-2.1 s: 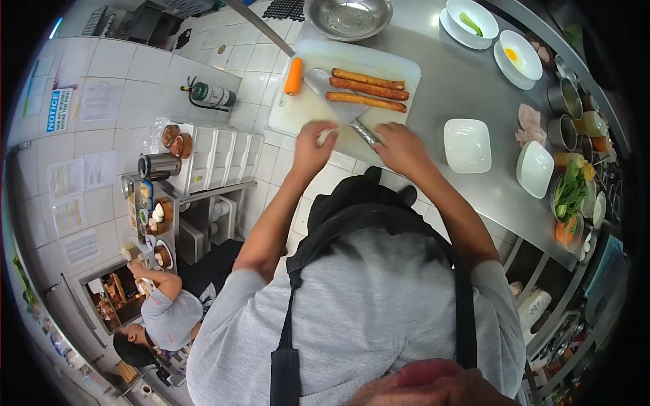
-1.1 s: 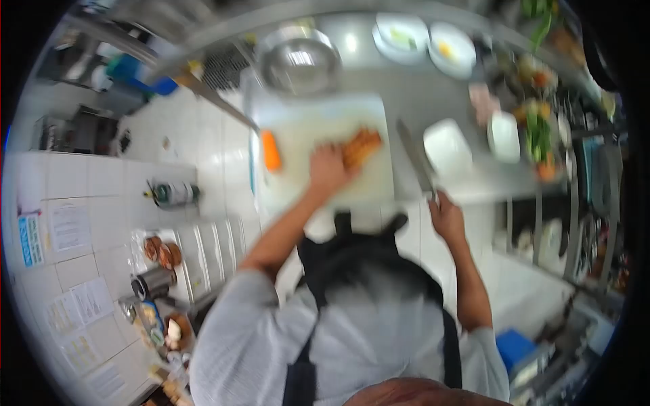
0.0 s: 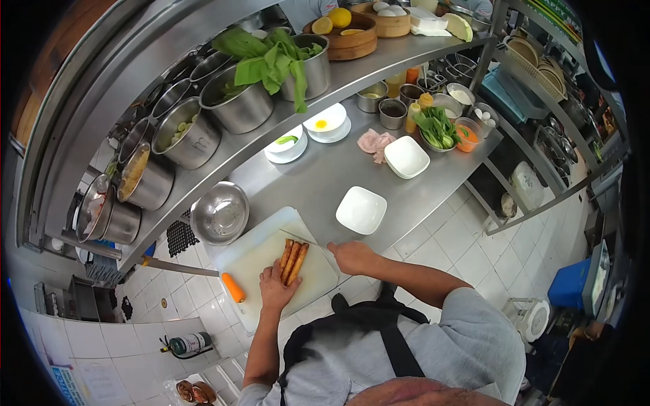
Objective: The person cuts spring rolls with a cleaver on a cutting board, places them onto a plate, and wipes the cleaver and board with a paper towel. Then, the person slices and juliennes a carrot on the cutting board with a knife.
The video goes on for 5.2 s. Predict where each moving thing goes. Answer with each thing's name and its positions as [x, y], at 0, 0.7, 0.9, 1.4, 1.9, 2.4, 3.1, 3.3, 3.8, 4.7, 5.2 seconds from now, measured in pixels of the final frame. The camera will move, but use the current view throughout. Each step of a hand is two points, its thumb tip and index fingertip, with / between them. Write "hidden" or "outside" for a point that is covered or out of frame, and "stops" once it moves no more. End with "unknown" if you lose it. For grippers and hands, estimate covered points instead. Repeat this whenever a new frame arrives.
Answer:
steel cleaver: [313, 244] [302, 248] [302, 249] [309, 248] [297, 262] [295, 257] [290, 264] [288, 266] stops
left hand: [298, 280]/[277, 261] [277, 294]/[256, 280] [272, 290]/[253, 277] [276, 288]/[258, 276] [256, 312]/[245, 308] [281, 305]/[270, 300] [277, 315]/[268, 314] [275, 319]/[266, 317] [270, 305]/[259, 301] [293, 280]/[277, 270] [290, 279]/[275, 269]
right hand: [339, 257]/[336, 249] [328, 262]/[328, 255] [332, 262]/[331, 257] [337, 261]/[338, 258] [320, 274]/[320, 265] [318, 271]/[317, 262] [314, 275]/[313, 267] [312, 277]/[310, 268] [313, 276]/[314, 271] [311, 273]/[311, 270] [308, 273]/[307, 268]

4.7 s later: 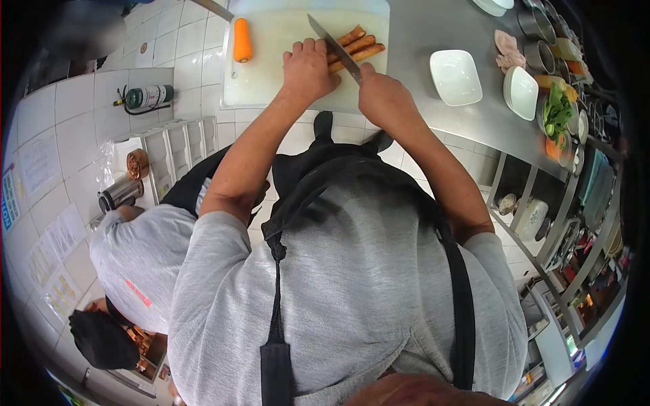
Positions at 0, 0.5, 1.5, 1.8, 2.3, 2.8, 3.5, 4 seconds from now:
steel cleaver: [339, 52] [341, 54] [339, 50] [328, 60] [323, 64] [320, 67] [308, 57] [314, 67]
left hand: [332, 75]/[321, 49] [330, 70]/[318, 47] [292, 92]/[268, 63] [299, 94]/[282, 68] [300, 92]/[279, 70] [313, 83]/[303, 59] [310, 77]/[300, 58] [309, 76]/[300, 57]
right hand: [373, 86]/[372, 82] [371, 83]/[371, 77] [363, 85]/[368, 80] [348, 95]/[356, 93] [344, 98]/[353, 95] [348, 103]/[350, 97] [335, 88]/[337, 81] [340, 96]/[342, 88]

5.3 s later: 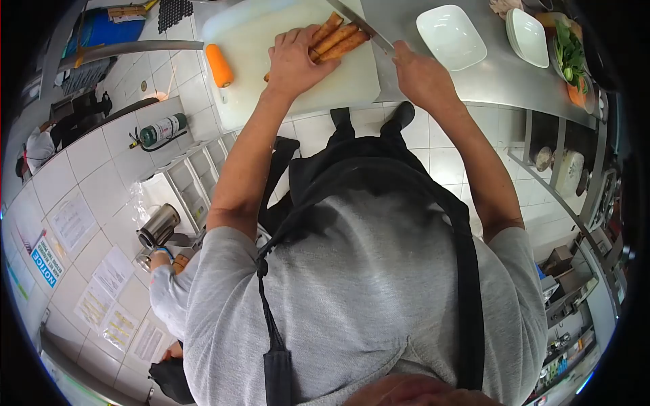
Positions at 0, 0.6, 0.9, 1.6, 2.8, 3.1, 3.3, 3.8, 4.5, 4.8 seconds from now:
steel cleaver: [366, 28] [355, 36] [351, 48] [331, 33] [421, 83] [481, 97] [493, 121] [368, 111] [492, 99] [538, 136]
bunch of fried spring rolls: [327, 43] [325, 44] [331, 43] [324, 44] [396, 9] [469, 34] [463, 37] [451, 36] [466, 30] [453, 36]
left hand: [335, 62]/[318, 27] [333, 56]/[319, 31] [335, 56]/[320, 33] [334, 54]/[321, 33] [418, 16]/outside [484, 45]/[460, 20] [485, 46]/[460, 18] [318, 52]/[292, 41] [486, 44]/[464, 21] [440, 64]/[428, 67]
right hand: [396, 60]/[401, 51] [387, 71]/[389, 63] [386, 87]/[391, 79] [362, 61]/[362, 52] [429, 84]/[424, 90] [492, 100]/[483, 104] [507, 143]/[497, 147] [389, 113]/[392, 123] [503, 105]/[496, 109] [550, 157]/[544, 160]

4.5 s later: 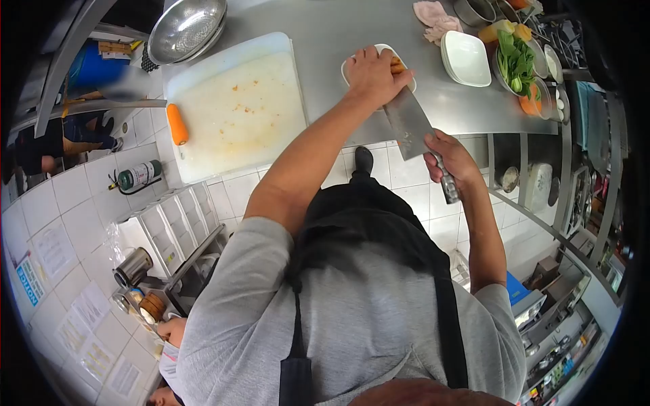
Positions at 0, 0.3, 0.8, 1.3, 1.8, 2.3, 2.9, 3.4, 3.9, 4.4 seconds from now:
white square plate: [379, 74] [379, 74] [375, 82] [260, 224] [247, 311] [316, 345] [343, 355] [346, 365] [326, 388] [310, 404]
steel cleaver: [414, 132] [474, 158] [443, 127] [326, 158] [253, 225] [269, 220] hidden hidden hidden hidden
bunch of fried spring rolls: [391, 68] [379, 76] [374, 84] [257, 228] [244, 313] [314, 346] [343, 357] [345, 367] [325, 389] [310, 405]
left hand: [410, 77]/[389, 59] [366, 108]/[358, 113] [364, 105]/[372, 117] [265, 242]/[275, 240] [263, 316]/[266, 309] [335, 341]/[335, 334] [356, 350]/[356, 345] [357, 361]/[356, 357] [335, 382]/[334, 379] [315, 398]/[314, 396]
right hand: [426, 136]/[421, 142] [491, 177]/[486, 181] [468, 137]/[465, 142] [356, 155]/[364, 161] [263, 227]/[267, 222] [273, 219]/[274, 213] [301, 227]/[298, 220] [295, 281]/[293, 276] [282, 305]/[281, 301] [303, 323]/[304, 320]

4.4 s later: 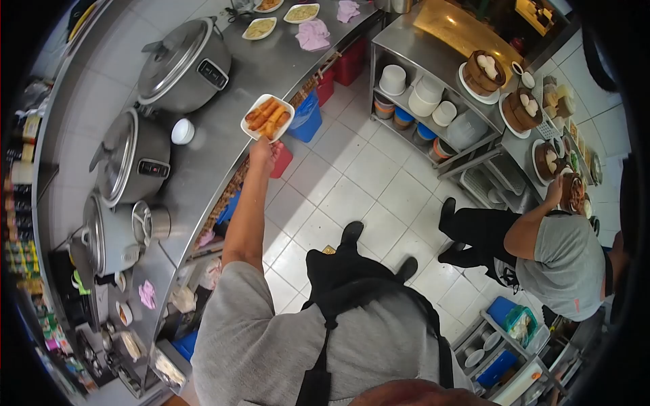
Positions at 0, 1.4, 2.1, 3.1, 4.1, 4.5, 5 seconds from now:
steel cleaver: hidden [370, 379] outside [506, 403] [514, 391] [526, 376] [523, 401]
left hand: [268, 137]/[275, 137] [412, 289]/[412, 283] [500, 331]/[497, 325] [497, 357]/[495, 352] [524, 382]/[534, 375] [529, 382]/[539, 375] [560, 362]/[565, 356]
right hand: [439, 314]/[440, 318] [362, 377]/[358, 376] outside outside [510, 396]/[507, 397] [521, 382]/[521, 379] outside/[518, 403]

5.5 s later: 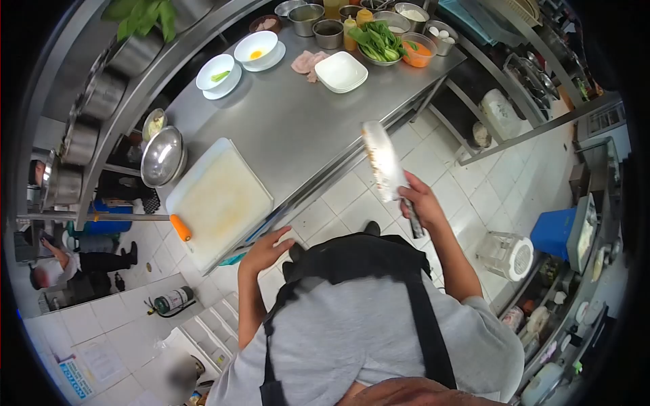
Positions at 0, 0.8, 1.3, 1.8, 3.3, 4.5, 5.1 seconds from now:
steel cleaver: [387, 171] [498, 131] [489, 123] [487, 119] [151, 273] [135, 275] [155, 261]
white paper towel: hidden outside outside outside [144, 285] [125, 271] [137, 259]
left hand: [292, 242]/[288, 228] outside outside outside [137, 284]/[136, 269] [122, 287]/[117, 270] [129, 271]/[125, 260]
right hand: [400, 190]/[395, 172] [497, 149]/[498, 141] [489, 138]/[489, 131] [491, 142]/[489, 128] [159, 274]/[154, 256] [159, 271]/[142, 270] [165, 266]/[159, 257]

